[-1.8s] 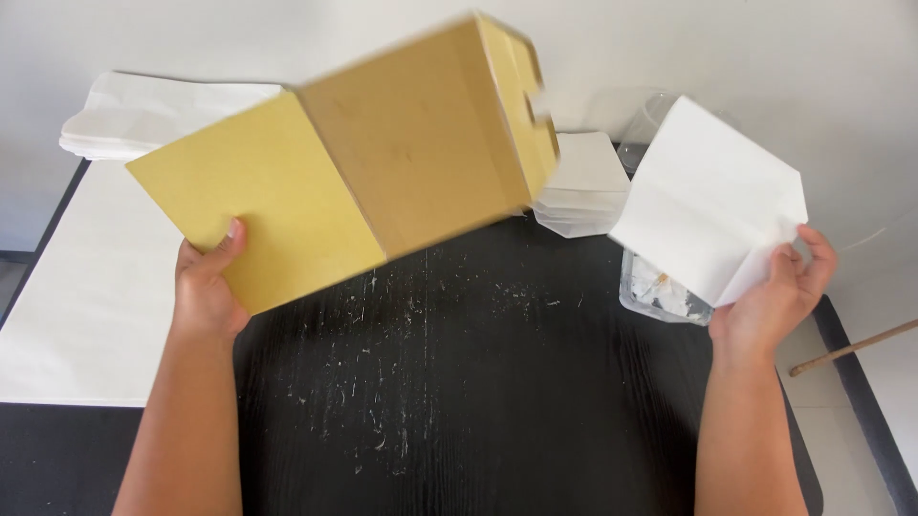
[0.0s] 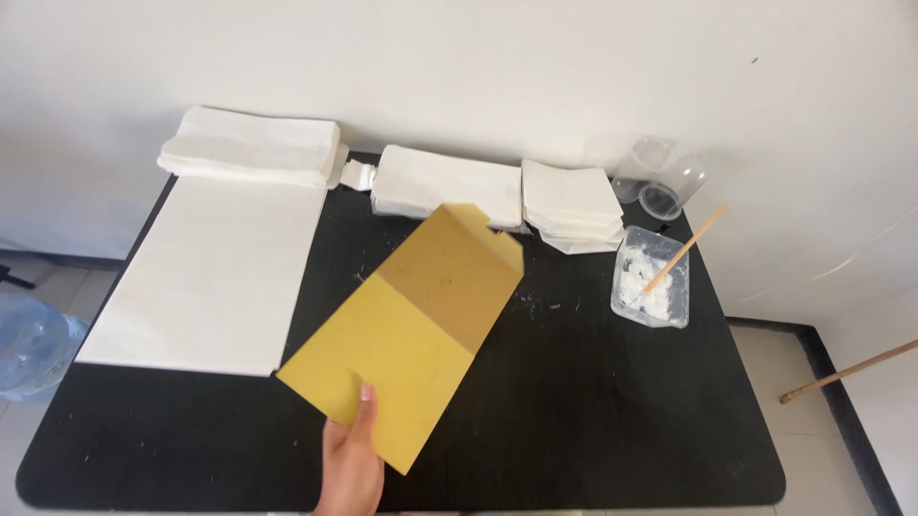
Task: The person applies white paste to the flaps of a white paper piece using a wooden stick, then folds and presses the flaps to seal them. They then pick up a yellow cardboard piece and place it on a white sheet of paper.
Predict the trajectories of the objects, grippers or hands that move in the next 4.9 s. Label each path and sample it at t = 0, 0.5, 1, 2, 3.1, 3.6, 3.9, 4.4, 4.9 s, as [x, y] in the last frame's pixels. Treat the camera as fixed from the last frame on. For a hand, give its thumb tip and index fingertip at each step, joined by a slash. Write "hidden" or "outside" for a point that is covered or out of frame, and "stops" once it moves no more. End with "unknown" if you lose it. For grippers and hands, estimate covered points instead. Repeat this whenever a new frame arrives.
yellow cardboard template: [412, 324] [431, 357] stops
left hand: [365, 385]/[373, 362] outside outside unknown

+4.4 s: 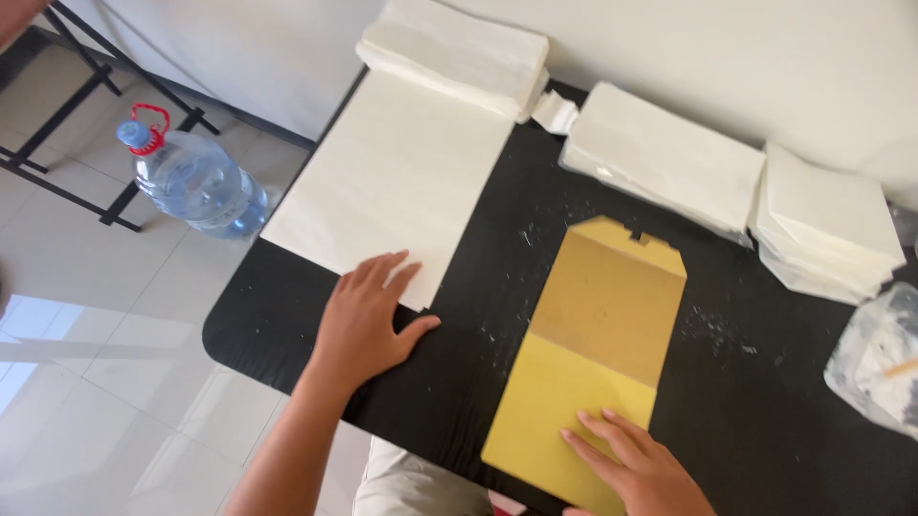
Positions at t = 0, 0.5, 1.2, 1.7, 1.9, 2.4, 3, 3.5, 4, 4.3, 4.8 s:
left hand: [437, 315]/[422, 265] [431, 302]/[438, 273] [425, 297]/[423, 265] [424, 298]/[424, 261] [421, 287]/[423, 259] [426, 296]/[428, 259] [405, 281]/[423, 283] [402, 276]/[420, 265] [394, 260]/[396, 246] [420, 296]/[423, 270] [416, 278]/[425, 251]
right hand: [563, 501]/[562, 422] [504, 234]/[504, 209] [525, 117]/[500, 116] [509, 109]/[503, 97] [512, 100]/[501, 84] [513, 93]/[503, 79] [522, 93]/[501, 80] [527, 94]/[502, 80] [529, 94]/[501, 79] stops

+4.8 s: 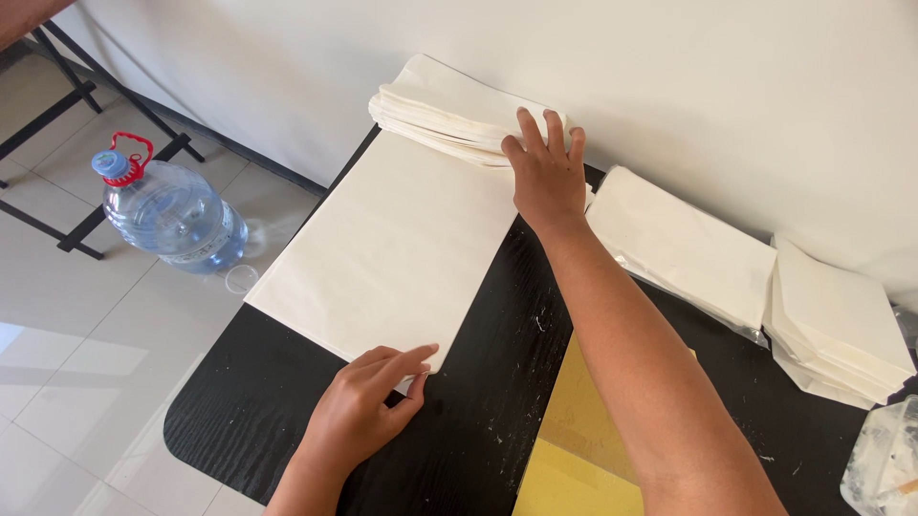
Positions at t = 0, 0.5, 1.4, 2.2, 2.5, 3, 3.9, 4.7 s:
yellow cardboard template: [585, 447] [585, 447] [585, 447] [585, 447] [585, 447] [585, 447] [449, 366] [610, 498]
white paper sheet: [387, 251] [394, 248] [487, 475] [738, 487] [688, 453] [731, 446] [719, 451] [719, 451]
left hand: [422, 376]/[436, 350] [399, 346]/[403, 332] outside [624, 304]/[618, 287] [578, 288]/[578, 278] [604, 366]/[635, 326] [482, 248]/[509, 227] [654, 363]/[635, 350]
right hand: [547, 174]/[516, 153] [541, 173]/[517, 155] [627, 446]/[566, 412] [820, 419]/[846, 370] [720, 462]/[727, 412] [735, 447]/[752, 403] [718, 439]/[745, 395] [734, 420]/[746, 385]

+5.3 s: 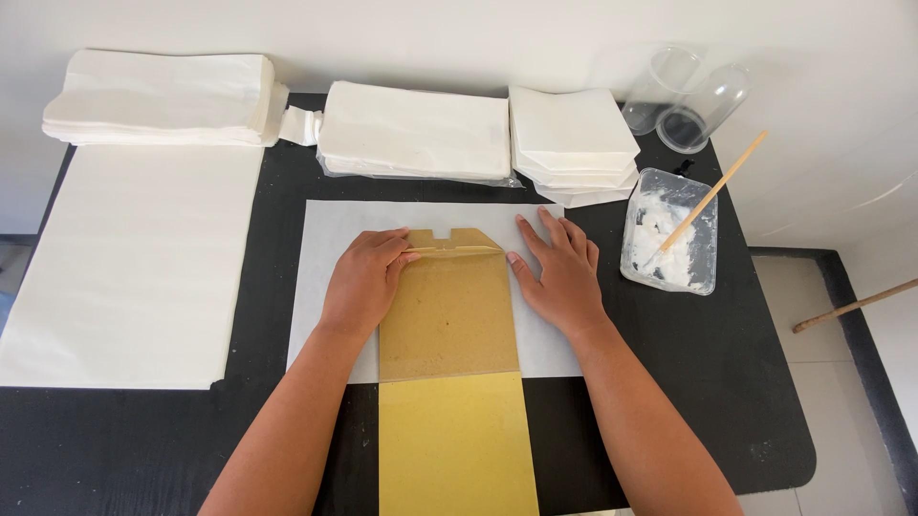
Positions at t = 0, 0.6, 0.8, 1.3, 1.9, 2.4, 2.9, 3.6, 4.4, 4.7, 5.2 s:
white paper sheet: [442, 290] [442, 290] [442, 290] [442, 290] [442, 290] [343, 283] [341, 279] [346, 261] [371, 285] stops
left hand: [413, 251]/[410, 258] [417, 254]/[416, 262] [418, 255]/[416, 263] [435, 277]/[428, 234] [475, 347]/[470, 266] [473, 346]/[465, 261] [473, 346]/[463, 261] [441, 317]/[450, 269] [451, 327]/[459, 267] [521, 363]/[524, 316] [521, 238]/[507, 196]
right hand: [512, 255]/[518, 225] [499, 259]/[514, 224] [497, 261]/[513, 223] [498, 259]/[513, 223] [500, 257]/[518, 220] [517, 263]/[547, 217] [528, 270]/[532, 210] [449, 282]/[445, 208] [489, 419]/[506, 360] stops

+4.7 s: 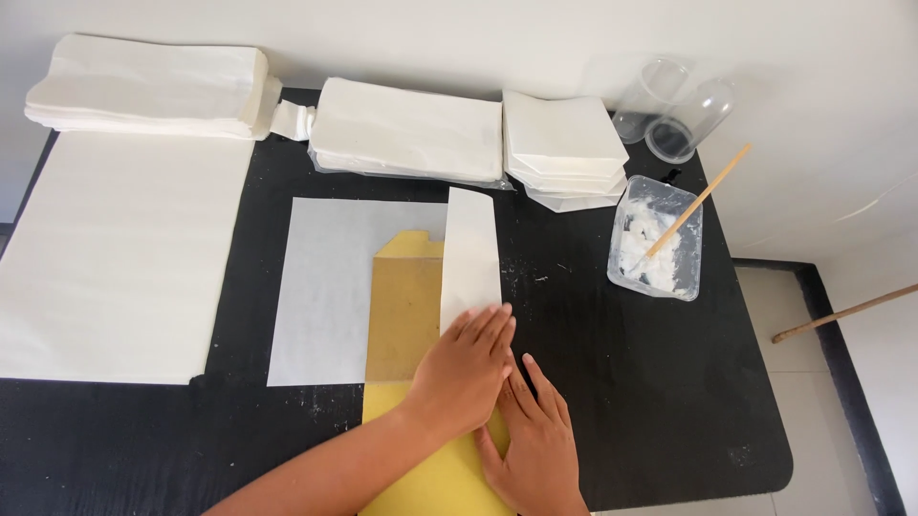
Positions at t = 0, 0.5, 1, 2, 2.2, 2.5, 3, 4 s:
left hand: [507, 366]/[511, 319] [509, 242]/[496, 201] [506, 356]/[508, 310] [443, 369]/[450, 344] [446, 370]/[451, 351] [441, 371]/[450, 349] [413, 343]/[418, 315] [373, 309]/[351, 255]
right hand: [474, 419]/[492, 366] [476, 419]/[495, 361] [476, 420]/[495, 362] [468, 412]/[493, 361] [470, 326]/[473, 293] [438, 263]/[448, 222] [432, 254]/[445, 215] [433, 254]/[444, 212]

